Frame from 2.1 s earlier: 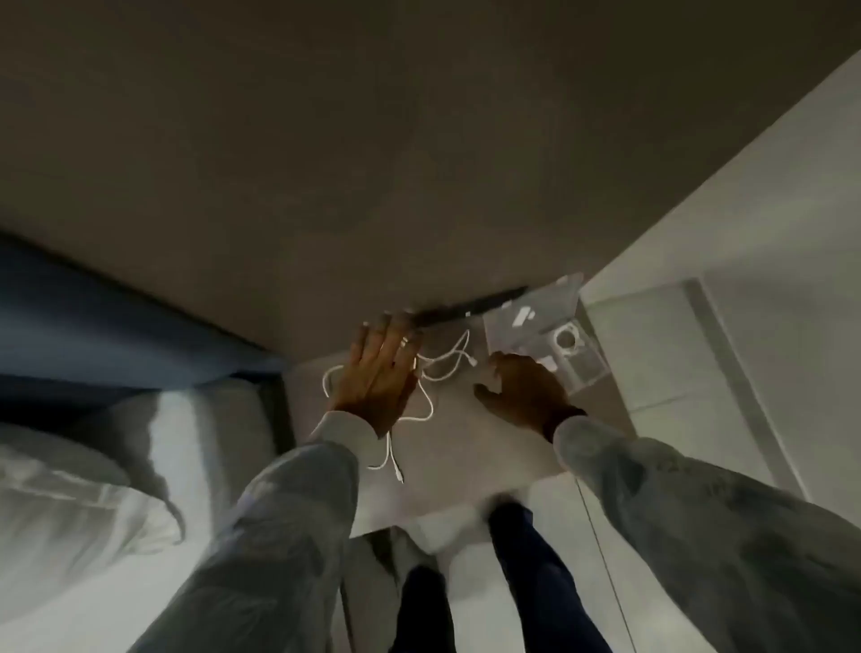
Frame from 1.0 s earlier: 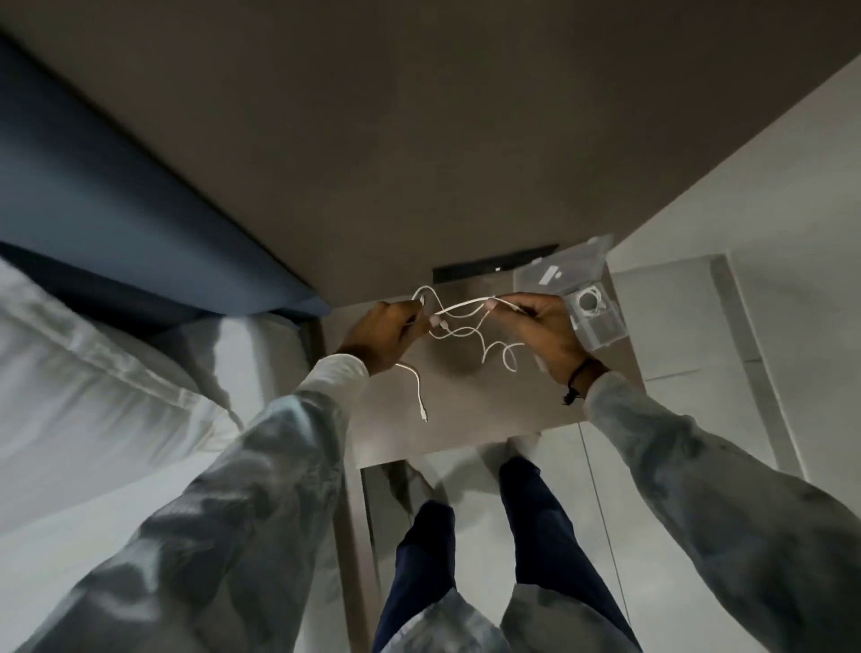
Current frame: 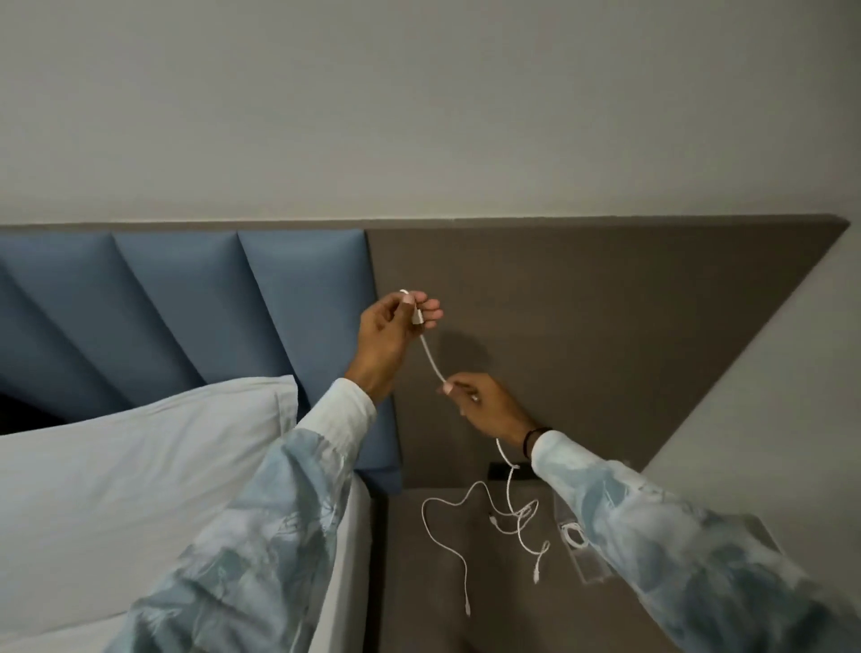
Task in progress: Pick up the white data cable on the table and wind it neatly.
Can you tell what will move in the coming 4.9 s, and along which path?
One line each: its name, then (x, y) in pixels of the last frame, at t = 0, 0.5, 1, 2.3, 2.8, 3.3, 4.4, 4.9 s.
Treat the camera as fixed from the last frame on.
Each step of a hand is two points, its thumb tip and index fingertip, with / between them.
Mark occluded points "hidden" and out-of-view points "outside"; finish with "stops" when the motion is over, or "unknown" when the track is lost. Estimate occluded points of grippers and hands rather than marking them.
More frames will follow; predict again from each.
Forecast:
white data cable: (499, 442) (493, 381) (473, 393) (386, 325) (413, 369) (384, 324) (415, 375) (432, 372)
left hand: (410, 299)/(425, 305) (414, 362)/(430, 385) (387, 332)/(389, 347) (361, 277)/(383, 278) (411, 355)/(427, 384) (384, 319)/(395, 336) (390, 328)/(390, 369) (413, 329)/(427, 363)
right hand: (446, 387)/(440, 392) (449, 333)/(448, 330) (414, 341)/(411, 349) (412, 371)/(415, 396) (428, 331)/(436, 330) (412, 365)/(406, 377) (442, 385)/(434, 382) (445, 371)/(435, 368)

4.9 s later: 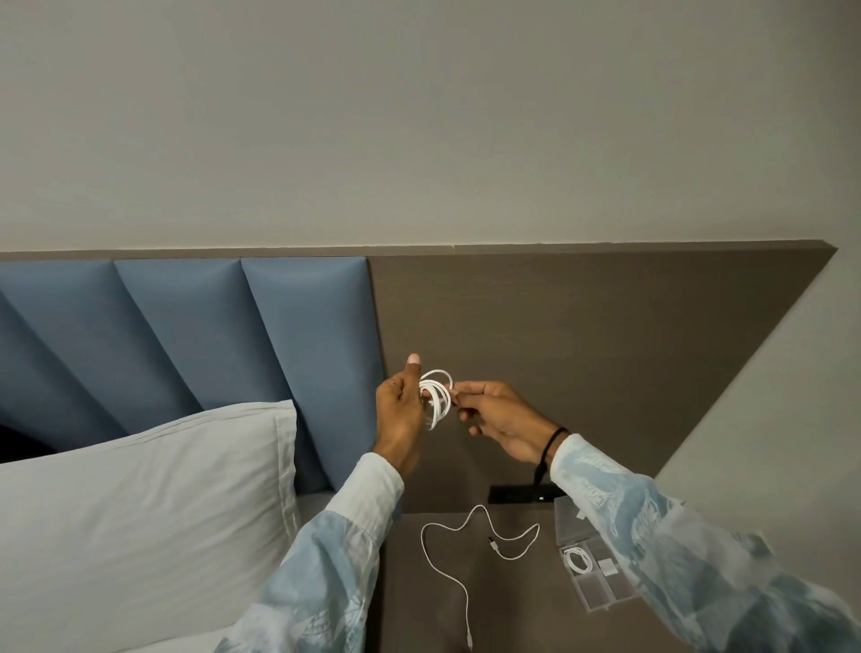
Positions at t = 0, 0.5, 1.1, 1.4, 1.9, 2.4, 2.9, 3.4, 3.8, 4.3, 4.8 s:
white data cable: (436, 399) (439, 404) (439, 409) (437, 406) (435, 406) (419, 398) (434, 408) (441, 411) (508, 471) (595, 551) (592, 595)
left hand: (416, 355)/(431, 389) (418, 363)/(434, 393) (418, 368)/(429, 400) (413, 368)/(424, 399) (415, 363)/(426, 397) (388, 355)/(400, 390) (421, 371)/(434, 397) (425, 371)/(430, 404) (505, 443)/(501, 466) (590, 551)/(586, 541) (591, 598)/(586, 586)
right hand: (448, 397)/(438, 394) (451, 398)/(446, 400) (441, 409)/(429, 416) (428, 419)/(423, 413) (435, 431)/(439, 407) (459, 409)/(459, 404) (452, 415)/(443, 408) (442, 430)/(444, 423) (514, 471)/(517, 472) (607, 543)/(606, 547) (604, 586)/(606, 588)

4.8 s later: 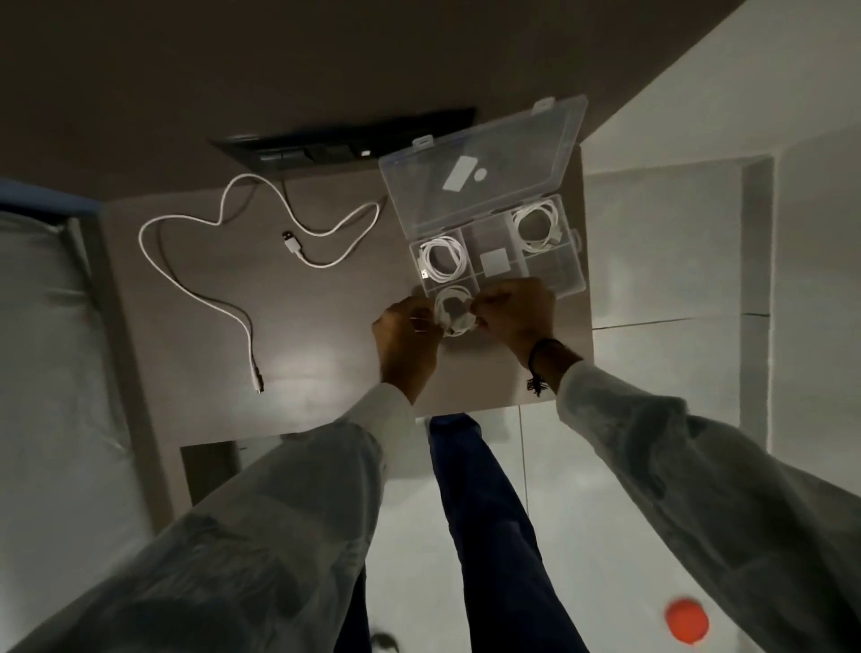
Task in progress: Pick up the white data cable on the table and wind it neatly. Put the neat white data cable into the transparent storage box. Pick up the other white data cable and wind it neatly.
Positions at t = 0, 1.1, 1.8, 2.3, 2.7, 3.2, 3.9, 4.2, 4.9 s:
white data cable: (222, 215) (222, 215) (58, 318) hidden hidden hidden hidden hidden hidden
left hand: (442, 328)/(439, 310) (313, 291)/(316, 260) (159, 387)/(147, 431) unknown
right hand: (470, 308)/(473, 311) (395, 295)/(377, 269) (256, 321)/(256, 325) unknown

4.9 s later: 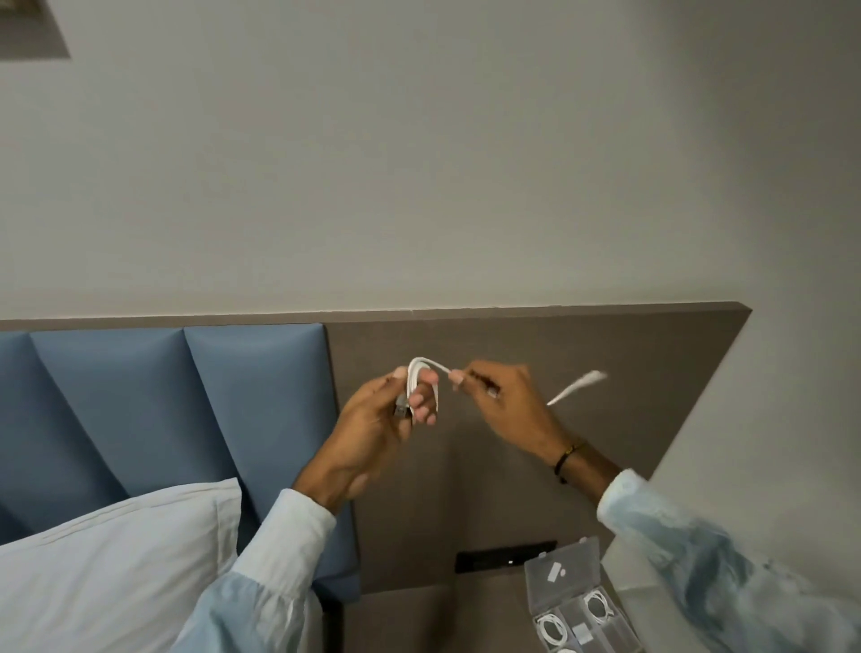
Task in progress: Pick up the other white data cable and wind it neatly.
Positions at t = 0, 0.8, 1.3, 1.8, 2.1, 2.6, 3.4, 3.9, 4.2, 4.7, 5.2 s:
white data cable: (424, 378) (440, 437) (440, 438) (449, 432) (454, 434) (436, 430) (444, 429) (458, 438) (451, 441) (547, 527) (611, 633)
left hand: (410, 368)/(442, 381) (419, 375)/(429, 440) (445, 410)/(431, 418) (442, 403)/(433, 421) (453, 407)/(440, 430) (434, 402)/(423, 426) (427, 397)/(421, 419) (446, 406)/(434, 426) (446, 405)/(433, 429) (536, 505)/(527, 517) (604, 635)/(602, 629)
right hand: (455, 371)/(460, 388) (431, 416)/(441, 426) (449, 408)/(448, 429) (461, 414)/(459, 413) (460, 406)/(457, 407) (455, 417)/(439, 430) (466, 422)/(469, 418) (449, 441)/(451, 433) (458, 460)/(466, 445) (544, 534)/(548, 532) (634, 635)/(627, 639)

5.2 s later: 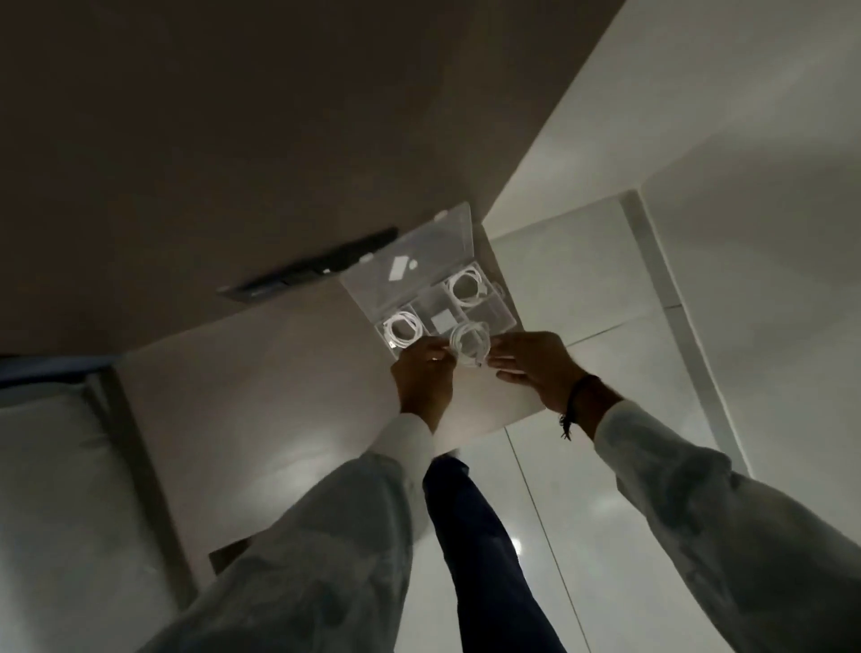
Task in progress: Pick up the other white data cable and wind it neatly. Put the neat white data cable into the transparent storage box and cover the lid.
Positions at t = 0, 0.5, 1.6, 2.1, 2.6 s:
white data cable: (470, 342) (493, 315) (471, 346) stops
transparent lidded storage box: (430, 294) (430, 294) (435, 333) stops
left hand: (455, 356)/(454, 348) (479, 322)/(482, 318) (363, 312)/(404, 314) (405, 384)/(405, 349) (422, 379)/(406, 350)
right hand: (499, 347)/(491, 347) (501, 319)/(514, 322) (493, 279)/(488, 296) (481, 364)/(463, 345) (487, 360)/(469, 345)

